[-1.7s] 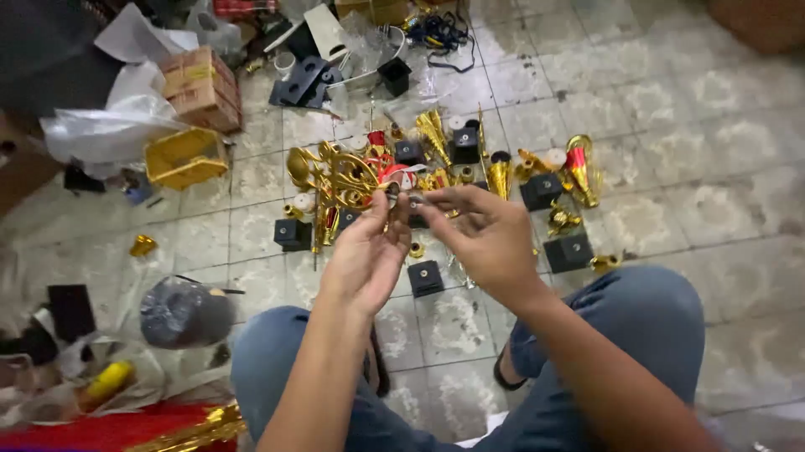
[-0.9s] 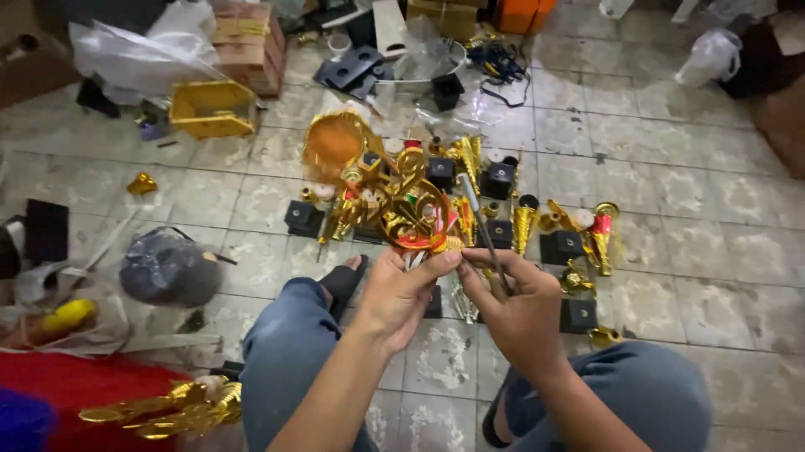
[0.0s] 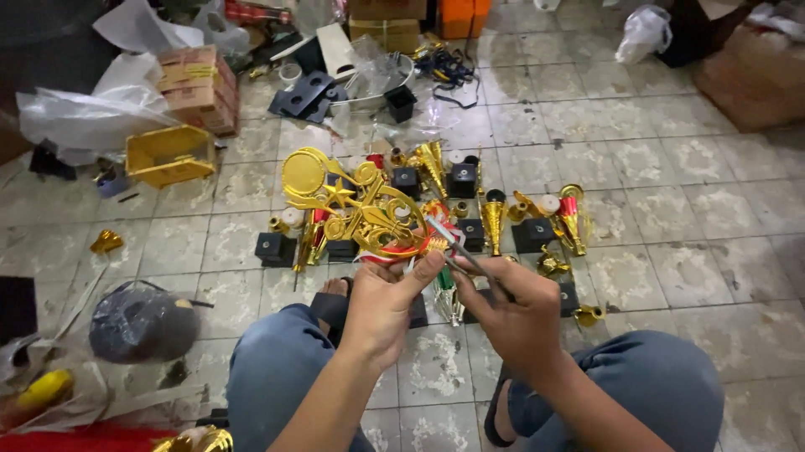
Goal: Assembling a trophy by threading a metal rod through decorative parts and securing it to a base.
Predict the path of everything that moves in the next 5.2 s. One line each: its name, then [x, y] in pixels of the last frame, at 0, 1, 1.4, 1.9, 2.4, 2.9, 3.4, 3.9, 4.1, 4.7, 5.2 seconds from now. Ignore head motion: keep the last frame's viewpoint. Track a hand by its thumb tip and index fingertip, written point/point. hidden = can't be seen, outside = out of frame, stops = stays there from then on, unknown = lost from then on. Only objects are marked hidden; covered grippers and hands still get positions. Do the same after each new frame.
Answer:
gold trophy topper with red-white ribbon: [356, 207] [357, 218] [358, 226] [361, 223] [372, 220] [354, 232] [349, 228] [357, 229] [357, 227] [364, 223] [358, 226]
long metal rod: [468, 259] [449, 275] [455, 279] [464, 282] [459, 283] [438, 290] [431, 290] [441, 291] [433, 294] [451, 293] [439, 285]
left hand: [438, 255]/[431, 230] [440, 276]/[438, 260] [445, 277]/[434, 260] [453, 278]/[443, 260] [455, 275]/[446, 252] [433, 273]/[424, 249] [435, 277]/[427, 253] [441, 281]/[428, 254] [441, 278]/[432, 254] [449, 277]/[442, 255] [442, 273]/[427, 250]
right hand: [454, 279]/[458, 257] [454, 293]/[454, 295] [464, 295]/[458, 285] [469, 294]/[465, 280] [465, 296]/[471, 286] [453, 304]/[460, 283] [447, 303]/[457, 286] [460, 300]/[461, 292] [454, 305]/[464, 281] [461, 303]/[470, 280] [454, 289]/[457, 278]

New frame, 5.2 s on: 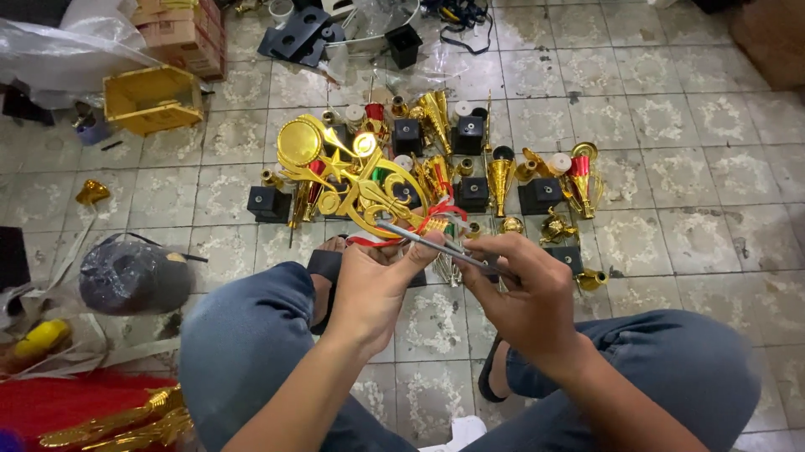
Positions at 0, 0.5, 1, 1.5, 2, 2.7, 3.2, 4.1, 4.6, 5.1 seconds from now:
gold trophy topper with red-white ribbon: [350, 178] [240, 142] [179, 140] [212, 145] [208, 116] [225, 115] [165, 125] [166, 130] [192, 120] [260, 124]
long metal rod: [440, 247] [479, 193] [424, 230] [430, 230] [428, 242] [426, 255] [419, 227] [431, 218] [435, 232] [453, 246]
left hand: [445, 234]/[429, 208] [311, 183]/[317, 172] [303, 184]/[313, 172] [322, 184]/[327, 174] [334, 190]/[334, 166] [324, 193]/[325, 155] [273, 167]/[279, 155] [273, 167]/[274, 155] [293, 169]/[310, 161] [354, 185]/[361, 167]
right hand: [458, 252]/[461, 240] [520, 239]/[494, 216] [472, 271]/[464, 246] [468, 267]/[460, 242] [464, 280]/[448, 259] [456, 297]/[446, 280] [498, 293]/[505, 282] [519, 278]/[523, 265] [507, 300]/[510, 291] [494, 304]/[489, 301]

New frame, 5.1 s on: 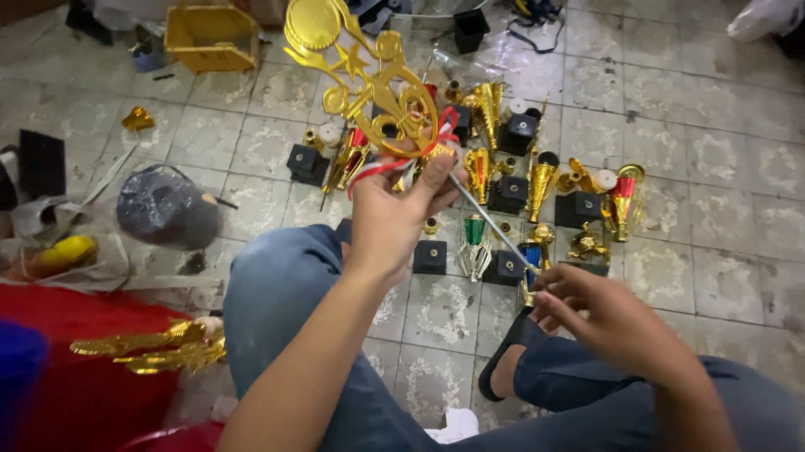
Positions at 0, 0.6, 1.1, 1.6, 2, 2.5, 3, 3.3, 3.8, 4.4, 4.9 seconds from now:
gold trophy topper with red-white ribbon: [365, 78] [462, 126] [454, 115] [456, 111] [463, 111] [500, 124] [530, 143] [527, 144] [284, 74] [325, 70] [528, 140]
long metal rod: [506, 241] [502, 292] [510, 309] [517, 308] [515, 308] [517, 310] [508, 312] [506, 308] [447, 211] [470, 227] [558, 343]
left hand: [446, 158]/[447, 143] [506, 201]/[486, 197] [496, 188]/[485, 192] [494, 189]/[485, 193] [486, 184]/[484, 190] [520, 210]/[515, 207] [536, 214]/[528, 196] [531, 220]/[523, 197] [329, 118]/[338, 108] [387, 140]/[390, 131] [560, 226]/[551, 225]
right hand: [538, 306]/[532, 302] [490, 297]/[492, 293] [492, 281]/[490, 270] [503, 270]/[491, 271] [506, 268]/[492, 272] [506, 267]/[491, 264] [510, 261]/[496, 258] [500, 268]/[498, 257] [498, 279]/[492, 278] [505, 270]/[488, 259] [549, 247]/[525, 267]

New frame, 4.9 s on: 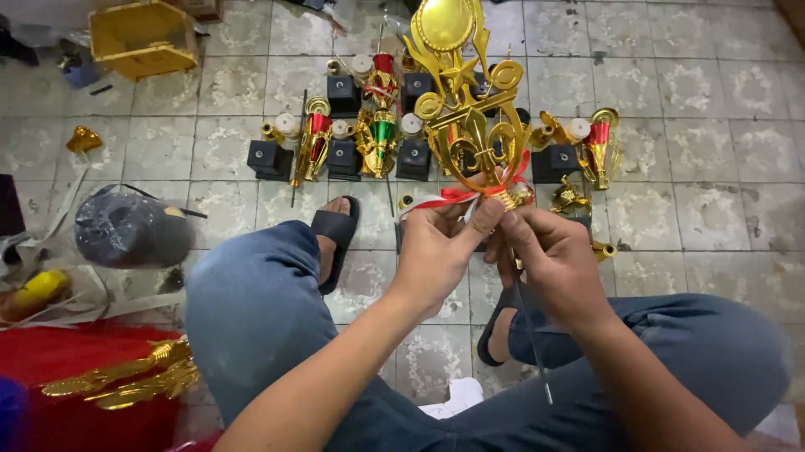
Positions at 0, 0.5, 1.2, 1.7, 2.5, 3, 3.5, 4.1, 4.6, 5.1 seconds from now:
gold trophy topper with red-white ribbon: [465, 100] [460, 103] [461, 105] [459, 99] [473, 100] [507, 97] [519, 92] [454, 117] [425, 131] [429, 130]
long metal rod: [528, 314] [532, 314] [529, 312] [530, 304] [513, 289] [510, 293] [496, 284] [503, 301] [515, 311] [480, 297]
left hand: [511, 192]/[506, 191] [494, 187]/[498, 195] [490, 189]/[495, 187] [496, 185]/[499, 178] [498, 193]/[501, 198] [536, 238]/[520, 214] [452, 216]/[409, 166] [466, 201]/[391, 112] [470, 208]/[463, 205] [456, 211]/[452, 214]
right hand: [508, 214]/[487, 239] [487, 220]/[479, 226] [510, 209]/[481, 233] [506, 212]/[486, 228] [497, 219]/[480, 241] [515, 195]/[485, 222] [514, 205]/[481, 231] [490, 222]/[487, 265] [493, 221]/[461, 252] [495, 228]/[492, 213]

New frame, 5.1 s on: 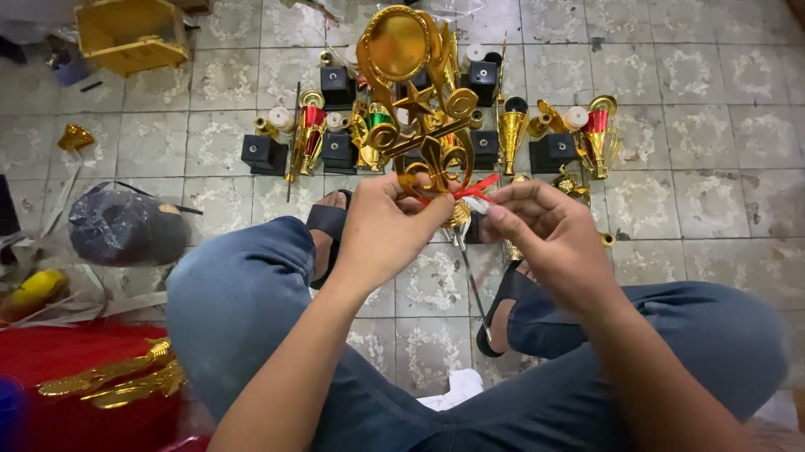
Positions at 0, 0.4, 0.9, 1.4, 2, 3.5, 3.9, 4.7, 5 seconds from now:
gold trophy topper with red-white ribbon: [421, 119] [435, 132] [440, 125] [440, 126] [439, 122] [360, 137] [358, 141] [365, 142] [368, 144]
long metal rod: [475, 289] [471, 300] [482, 310] [483, 311] [479, 302] [567, 229] [559, 228] [566, 233] [566, 232]
left hand: [451, 202]/[446, 205] [462, 208]/[454, 218] [470, 207]/[463, 213] [470, 200]/[466, 205] [460, 209]/[458, 207] [440, 172]/[434, 163] [439, 172]/[434, 162] [443, 173]/[441, 162] [440, 177]/[440, 169]
right hand: [490, 219]/[488, 203] [513, 195]/[505, 186] [523, 187]/[513, 178] [526, 182]/[517, 175] [526, 185]/[517, 174] [432, 243]/[433, 240] [431, 249]/[429, 248] [434, 259]/[423, 264] [439, 262]/[431, 275]

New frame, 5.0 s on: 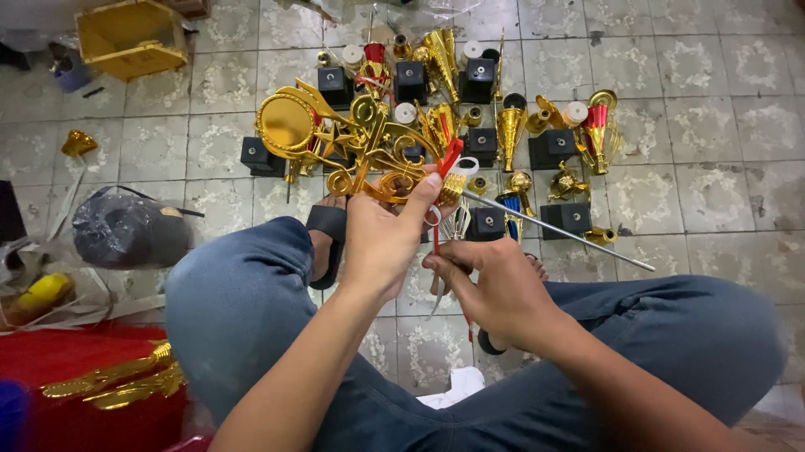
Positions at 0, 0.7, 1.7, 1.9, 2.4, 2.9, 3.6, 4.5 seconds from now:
gold trophy topper with red-white ribbon: [358, 144] [352, 133] [359, 73] [425, 69] [297, 78] [122, 90] [155, 91] hidden
long metal rod: [558, 230] [548, 221] [469, 178] [478, 174] [333, 223] [212, 193] [248, 195] [294, 238]
green and silver trophy stem: hidden hidden [450, 206] [450, 206] [450, 206] [450, 206] [452, 216] outside
left hand: [430, 177]/[431, 168] [431, 169]/[428, 166] [333, 138]/[278, 131] [426, 198]/[428, 186] [276, 134]/[295, 124] [168, 160]/[208, 147] [220, 172]/[244, 153] [205, 115]/[214, 85]
right hand: [432, 261]/[424, 274] [448, 258]/[441, 247] [476, 200]/[465, 199] [489, 198]/[469, 204] [470, 156]/[452, 185] [428, 221]/[445, 179] [435, 217]/[445, 189] [757, 159]/[802, 127]

